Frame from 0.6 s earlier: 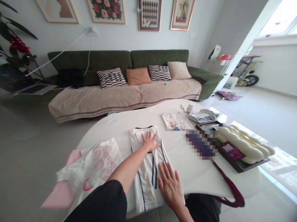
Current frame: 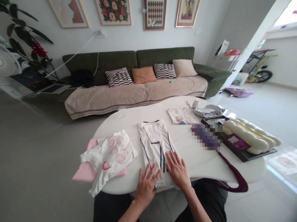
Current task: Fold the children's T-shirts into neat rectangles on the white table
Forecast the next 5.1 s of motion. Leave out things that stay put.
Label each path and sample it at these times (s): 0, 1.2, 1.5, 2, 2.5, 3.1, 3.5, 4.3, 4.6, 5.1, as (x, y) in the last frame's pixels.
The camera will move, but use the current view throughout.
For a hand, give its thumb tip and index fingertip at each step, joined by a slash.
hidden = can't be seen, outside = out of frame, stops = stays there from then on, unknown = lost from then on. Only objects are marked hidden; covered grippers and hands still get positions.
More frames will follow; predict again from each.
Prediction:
white number 7 T-shirt with navy trim: (158, 151) (157, 151) (156, 151) (158, 151) (157, 167) (158, 153) (156, 152) stops
left hand: (156, 188)/(162, 170) (151, 188)/(161, 171) (152, 190)/(161, 173) (150, 191)/(161, 175) (144, 199)/(153, 201) (142, 143)/(144, 140) (141, 137)/(142, 137) (149, 143)/(149, 135) (152, 146)/(151, 136) (152, 146)/(150, 137)
right hand: (168, 164)/(167, 153) (168, 164)/(167, 153) (167, 168)/(167, 154) (184, 187)/(169, 171) unknown

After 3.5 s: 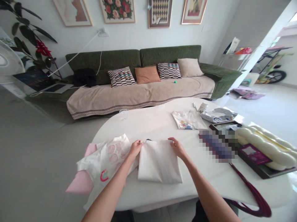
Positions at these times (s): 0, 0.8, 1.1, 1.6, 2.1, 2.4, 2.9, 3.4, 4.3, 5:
white number 7 T-shirt with navy trim: (159, 161) (157, 162) (157, 162) (157, 161) (157, 162) (157, 162) (158, 162) (159, 162) (165, 163) (171, 170)
left hand: (143, 144)/(144, 144) (152, 151)/(152, 141) (155, 155)/(154, 143) (155, 154)/(154, 143) unknown
right hand: (172, 143)/(168, 140) (161, 151)/(164, 141) (160, 152)/(164, 142) (160, 152)/(163, 142) unknown

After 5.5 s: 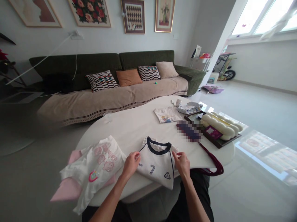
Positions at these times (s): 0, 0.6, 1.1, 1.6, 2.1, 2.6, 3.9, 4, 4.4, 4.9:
white number 7 T-shirt with navy trim: (156, 162) (156, 164) (158, 165) (163, 160) (168, 115) (166, 110) (167, 115) stops
white T-shirt with pink print: (95, 165) (95, 165) (95, 165) (95, 165) (95, 165) (95, 165) (100, 163) (100, 161) (112, 165) (129, 171)
left hand: (141, 158)/(142, 156) (139, 165)/(138, 162) (144, 163)/(144, 164) (149, 169)/(148, 156) (158, 122)/(157, 115) (162, 118)/(158, 116) (91, 189)/(96, 175) (88, 186)/(94, 178) (122, 162)/(126, 157) (144, 171)/(147, 155)
right hand: (175, 153)/(176, 155) (176, 158)/(178, 162) (174, 167)/(174, 171) (177, 159)/(176, 157) (178, 117)/(177, 115) (170, 115)/(170, 111) (149, 175)/(146, 165) (149, 175)/(146, 165) (130, 182)/(134, 157) (155, 155)/(148, 157)

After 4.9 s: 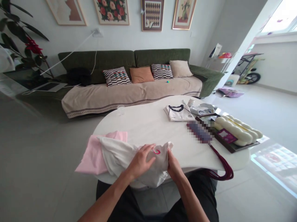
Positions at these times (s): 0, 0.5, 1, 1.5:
white T-shirt with pink print: (137, 160) (137, 152) (134, 153) (131, 151)
left hand: (155, 159)/(158, 146) (156, 125)/(155, 125) (146, 159)/(147, 152) (124, 142)/(125, 130)
right hand: (166, 147)/(158, 149) (161, 158)/(160, 155) (154, 158)/(147, 153) (160, 146)/(159, 146)

